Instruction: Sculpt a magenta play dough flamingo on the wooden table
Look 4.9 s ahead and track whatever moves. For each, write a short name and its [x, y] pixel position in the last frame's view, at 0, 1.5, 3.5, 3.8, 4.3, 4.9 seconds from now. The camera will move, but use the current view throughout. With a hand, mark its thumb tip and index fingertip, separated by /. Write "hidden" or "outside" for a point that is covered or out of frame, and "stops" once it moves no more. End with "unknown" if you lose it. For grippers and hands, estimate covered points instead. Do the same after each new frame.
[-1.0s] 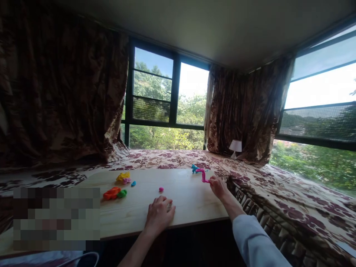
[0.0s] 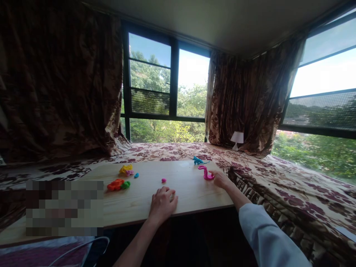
magenta play dough flamingo: hidden [206, 174] hidden [171, 190] [172, 192] [169, 194]
left hand: [176, 196]/[176, 193] [175, 197]/[176, 194] [173, 191]/[174, 186] [169, 189]/[171, 184] stops

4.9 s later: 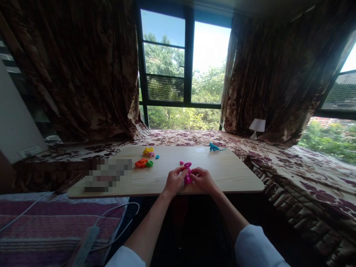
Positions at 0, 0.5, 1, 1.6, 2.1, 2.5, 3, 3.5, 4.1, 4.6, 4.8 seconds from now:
magenta play dough flamingo: [188, 174] [189, 174] [191, 171] [193, 170] [193, 170] [192, 170] [192, 166] [193, 168] stops
left hand: [189, 169]/[190, 164] [190, 170]/[191, 165] [190, 171]/[191, 168] [192, 172]/[192, 169] [192, 173]/[193, 172] [190, 171]/[190, 167] [193, 173]/[192, 168] [194, 174]/[195, 172] [193, 174]/[193, 174] [193, 174]/[191, 174] [190, 172]/[190, 170]
right hand: [190, 175]/[189, 173] [191, 175]/[189, 173] [193, 172]/[191, 170] [194, 170]/[191, 170] [194, 172]/[192, 174] [195, 169]/[191, 170] [194, 171]/[192, 168] [195, 171]/[193, 172] [196, 170]/[192, 171] [197, 169]/[193, 171] [202, 166]/[198, 164]

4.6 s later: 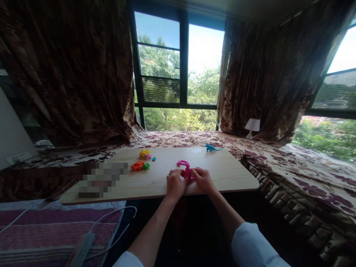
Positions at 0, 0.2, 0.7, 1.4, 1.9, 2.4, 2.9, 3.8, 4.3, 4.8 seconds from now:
right hand: [193, 170]/[189, 172] [198, 167]/[194, 165] [191, 173]/[189, 169] [191, 173]/[189, 172] [191, 173]/[189, 174] [191, 172]/[189, 171] [189, 175]/[191, 173] [191, 175]/[189, 174] [192, 174]/[189, 173] [192, 176]/[191, 177]

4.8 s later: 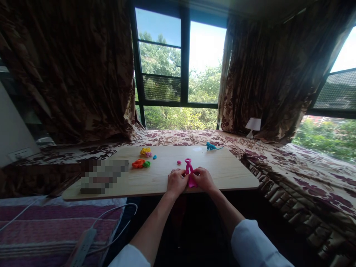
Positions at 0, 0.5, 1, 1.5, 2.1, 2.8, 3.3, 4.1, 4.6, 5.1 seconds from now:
left hand: [189, 174]/[189, 176] [189, 175]/[189, 176] [189, 177]/[189, 176] [188, 175]/[188, 175] [188, 177]/[189, 177] [189, 185]/[193, 183] [190, 187]/[194, 183] [185, 195]/[195, 188] [183, 198]/[193, 185] [184, 195]/[192, 185]
right hand: [193, 174]/[191, 175] [194, 175]/[192, 175] [195, 175]/[193, 174] [195, 173]/[193, 171] [200, 184]/[193, 184] [199, 184]/[191, 180] [196, 184]/[190, 182] [204, 191]/[193, 188] [200, 192]/[192, 191] [202, 185]/[192, 179]

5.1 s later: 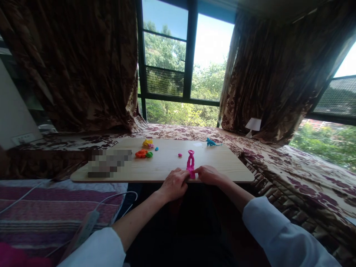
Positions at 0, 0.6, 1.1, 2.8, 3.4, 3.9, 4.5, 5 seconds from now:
magenta play dough flamingo: [191, 165] [192, 163] [190, 163] [191, 162] [191, 163] [190, 167] [191, 162] [197, 160]
left hand: [185, 181]/[193, 173] [191, 175]/[193, 174] [189, 176]/[194, 171] [189, 175]/[193, 173] [188, 177]/[193, 173] [185, 180]/[196, 175] [190, 165]/[190, 163] [198, 163]/[197, 163]
right hand: [202, 174]/[193, 169] [199, 172]/[195, 172] [194, 171]/[194, 172] [194, 175]/[194, 175] [200, 176]/[193, 172] [204, 174]/[194, 168] [199, 171]/[199, 171] [210, 165]/[206, 162]

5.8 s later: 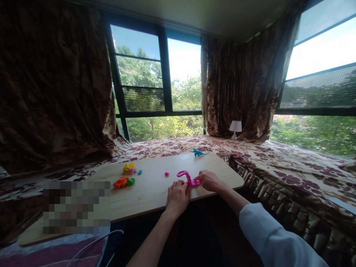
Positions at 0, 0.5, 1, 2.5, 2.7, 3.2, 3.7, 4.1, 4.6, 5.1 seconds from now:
left hand: [189, 188]/[190, 186] [189, 189]/[189, 183] [169, 170]/[167, 168] [141, 193]/[144, 180] [146, 192]/[149, 186] [148, 200]/[147, 194] [139, 199]/[136, 192] [156, 196]/[153, 189] [135, 202]/[132, 194] [151, 189]/[149, 184]
right hand: [203, 181]/[195, 181] [209, 175]/[201, 171] [211, 174]/[206, 170] [210, 176]/[205, 174] stops

